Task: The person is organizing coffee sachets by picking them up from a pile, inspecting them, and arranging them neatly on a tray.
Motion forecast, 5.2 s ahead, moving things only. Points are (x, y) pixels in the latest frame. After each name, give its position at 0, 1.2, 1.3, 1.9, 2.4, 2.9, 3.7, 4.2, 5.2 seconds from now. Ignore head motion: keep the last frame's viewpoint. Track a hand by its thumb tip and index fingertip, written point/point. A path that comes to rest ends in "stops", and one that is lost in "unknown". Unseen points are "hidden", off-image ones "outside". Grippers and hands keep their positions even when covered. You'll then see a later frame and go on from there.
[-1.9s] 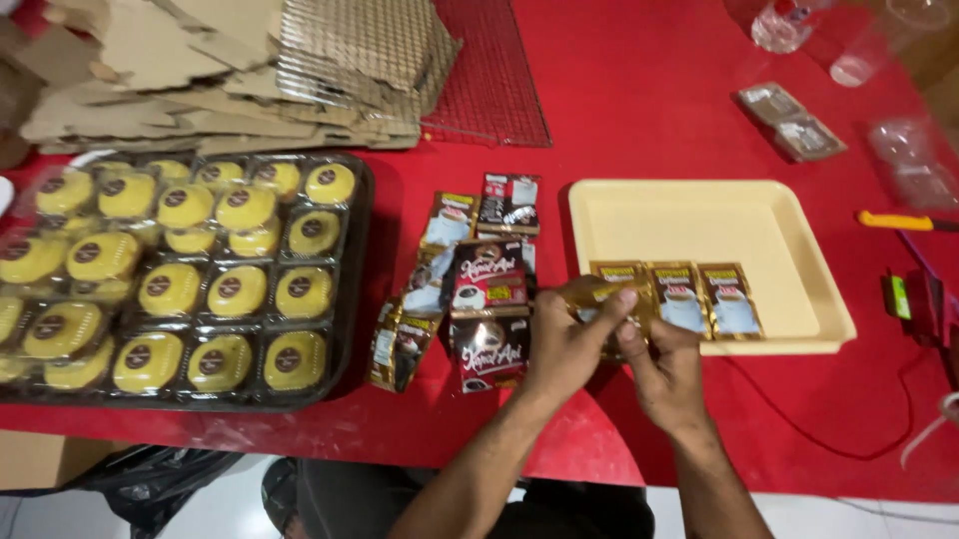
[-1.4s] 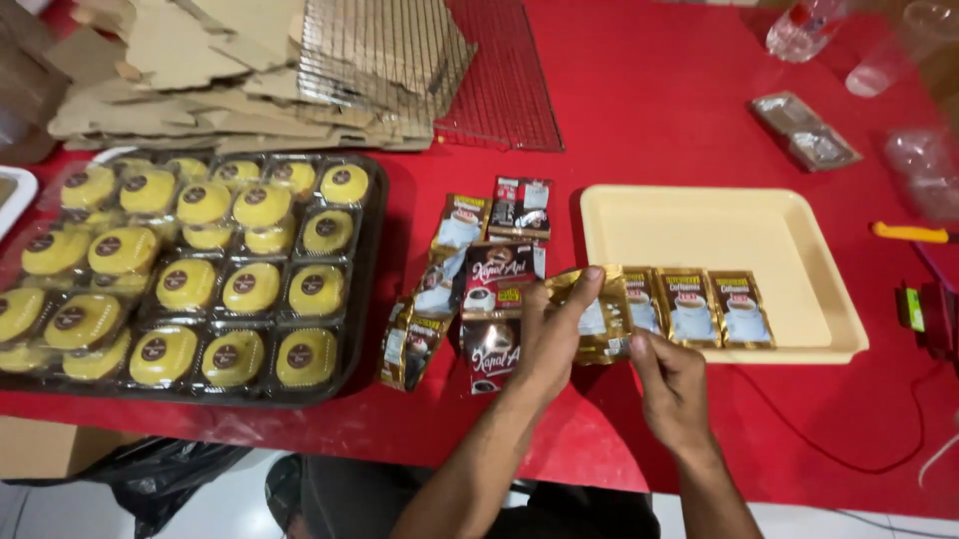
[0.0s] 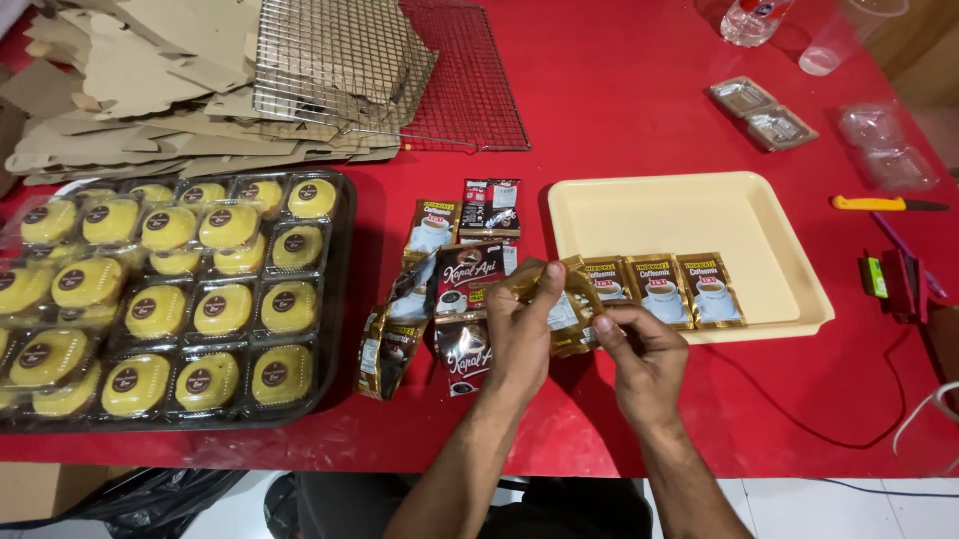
gold Coffeemix sachet: (560, 307) (559, 310) (553, 301) (538, 294) (593, 313) (714, 283) (762, 283) stops
left hand: (567, 259)/(580, 287) (519, 262)/(577, 241) (528, 262)/(596, 245) (534, 262)/(567, 234) (588, 277)/(630, 255) (602, 284)/(620, 267) (660, 369)/(659, 364) (654, 361)/(642, 323) (650, 367)/(637, 330)
right hand: (601, 319)/(596, 318) (646, 369)/(691, 264) (512, 324)/(568, 245) (507, 407)/(533, 317) (610, 313)/(591, 311) (741, 285)/(731, 289) (780, 288)/(799, 296) (753, 287)/(743, 260) (745, 298)/(743, 264)

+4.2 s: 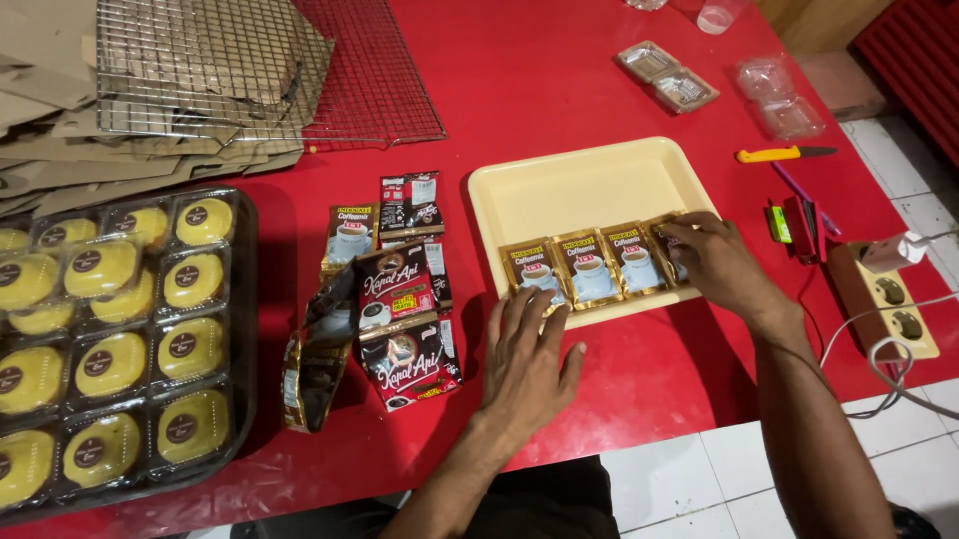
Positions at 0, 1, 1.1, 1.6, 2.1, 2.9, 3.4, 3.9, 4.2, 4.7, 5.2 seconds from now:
left hand: (579, 345)/(563, 309) (577, 351)/(562, 315) (577, 350)/(563, 315) (578, 353)/(561, 315) (579, 352)/(562, 312) (642, 308)/(627, 263) (639, 314)/(625, 263) stops
right hand: (671, 253)/(659, 228) (665, 264)/(660, 231) (669, 267)/(662, 231) (668, 267)/(664, 228) (682, 280)/(662, 236) (677, 270)/(663, 236) (678, 271)/(668, 237) (683, 265)/(668, 238) (672, 258)/(660, 237) stops

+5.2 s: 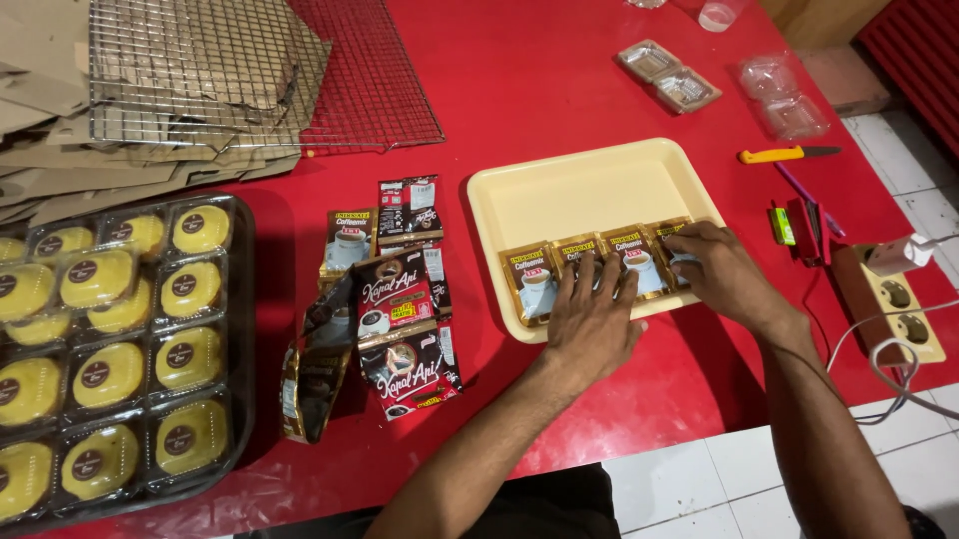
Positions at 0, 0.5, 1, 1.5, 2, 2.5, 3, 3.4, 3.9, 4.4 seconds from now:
gold Coffeemix sachet: (291, 395) (291, 395) (291, 395) (291, 395) (291, 395) (291, 395) (286, 381) (282, 366) (333, 367) (417, 387)
gold Coffeemix sachet strip end: (319, 388) (319, 388) (319, 388) (319, 388) (319, 388) (319, 388) (297, 384) (273, 380) (299, 365) (369, 418)
left hand: (643, 324)/(631, 270) (642, 324)/(631, 270) (641, 327)/(631, 277) (641, 327)/(631, 277) (641, 329)/(633, 278) (620, 359)/(598, 292) (330, 371)/(278, 330) (251, 350)/(246, 324) (308, 375)/(286, 326) (393, 409)/(384, 373)
right hand: (681, 265)/(666, 239) (680, 265)/(666, 239) (674, 267)/(661, 242) (676, 267)/(662, 241) (675, 267)/(662, 242) (625, 271)/(601, 246) (457, 339)/(430, 316) (400, 357)/(356, 296) (366, 404)/(336, 325) (455, 433)/(372, 345)

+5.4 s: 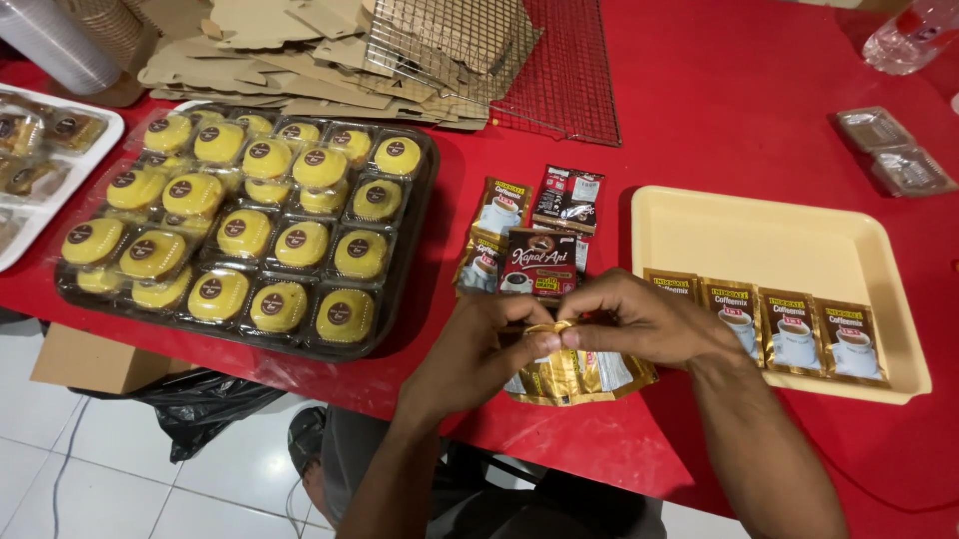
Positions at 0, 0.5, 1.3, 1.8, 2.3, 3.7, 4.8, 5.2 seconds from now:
gold Coffeemix sachet: (611, 364) (607, 355) (605, 354) (617, 375) (605, 373) (595, 361) (611, 327) (650, 277)
gold Coffeemix sachet strip end: (541, 368) (540, 359) (537, 359) (544, 377) (540, 375) (527, 357) (507, 333) (488, 369)
left hand: (560, 342)/(556, 348) (561, 333)/(554, 340) (563, 360)/(551, 327) (567, 389)/(543, 381) (570, 378)/(553, 379) (559, 381)/(553, 366) (537, 356)/(525, 343) (538, 379)/(530, 362)
right hand: (568, 336)/(555, 349) (563, 324)/(555, 338) (566, 350)/(578, 344) (579, 368)/(588, 370) (563, 373)/(599, 377) (558, 379)/(571, 368) (579, 350)/(573, 341) (602, 271)/(592, 261)

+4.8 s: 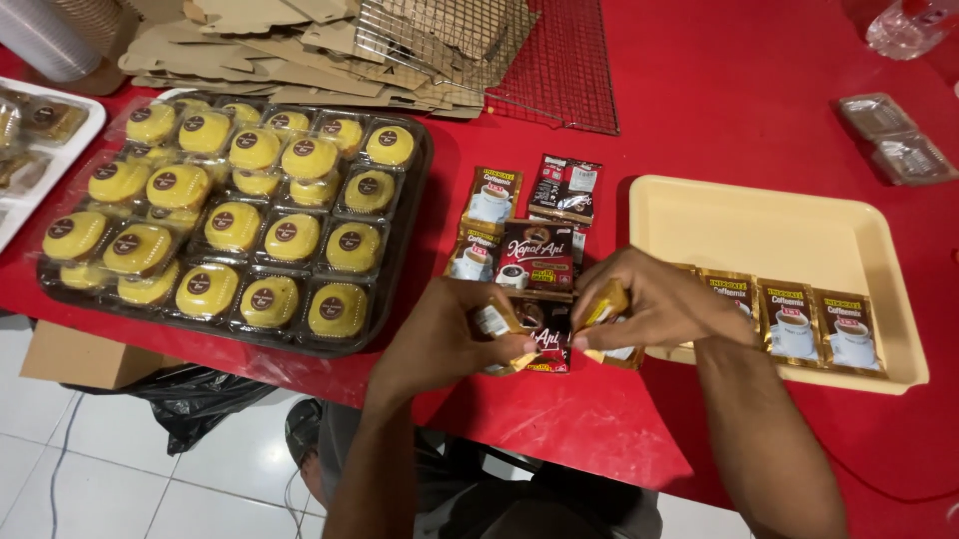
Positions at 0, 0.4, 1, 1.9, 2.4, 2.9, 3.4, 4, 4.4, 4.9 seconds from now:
gold Coffeemix sachet: (608, 322) (648, 271) (640, 207) (639, 259) (731, 415) (619, 239) (755, 173) (654, 230) (653, 213) (646, 253)
gold Coffeemix sachet strip end: (502, 329) (484, 367) (486, 327) (480, 322) (443, 353) (471, 356) stops
left hand: (532, 352)/(520, 339) (534, 375)/(525, 358) (532, 306)/(530, 310) (524, 298)/(523, 312) (541, 300)/(537, 313) (563, 287)/(563, 272) (527, 272)/(531, 272) (531, 275)/(533, 274) stops
right hand: (576, 346)/(569, 336) (599, 265)/(589, 254) (677, 208)/(693, 221) (699, 258)/(688, 287) (857, 398)/(717, 414) (688, 220)/(655, 233) (705, 225)/(679, 239) (719, 217)/(690, 234) (703, 226)/(676, 232) (687, 253)/(688, 295)

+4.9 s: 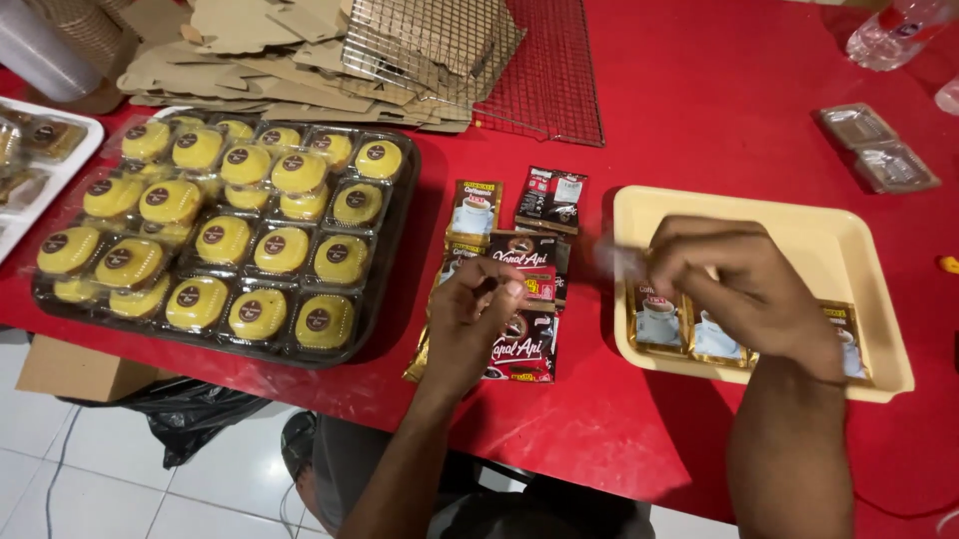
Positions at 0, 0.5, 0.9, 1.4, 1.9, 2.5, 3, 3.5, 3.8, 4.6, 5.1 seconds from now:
gold Coffeemix sachet: (622, 262) (676, 339) (632, 309) (747, 245) (676, 210) (603, 259) (572, 292) (598, 313) (594, 325) (604, 302) (600, 306)
left hand: (516, 285)/(520, 284) (529, 288)/(531, 291) (539, 282)/(538, 284) (533, 280)/(534, 280) (536, 282)/(537, 282) (575, 276)/(583, 246) (560, 266)/(564, 266) (582, 298)/(571, 307) (590, 302)/(577, 313) (577, 302)/(572, 294) (574, 304)/(563, 304)
right hand: (660, 262)/(663, 303) (663, 283)/(668, 316) (674, 259)/(668, 294) (695, 267)/(726, 201) (707, 207)/(686, 213) (634, 240)/(616, 241) (606, 276)/(592, 246) (604, 259)/(604, 274) (580, 278)/(580, 294) (629, 241)/(623, 263) (639, 247)/(638, 294)

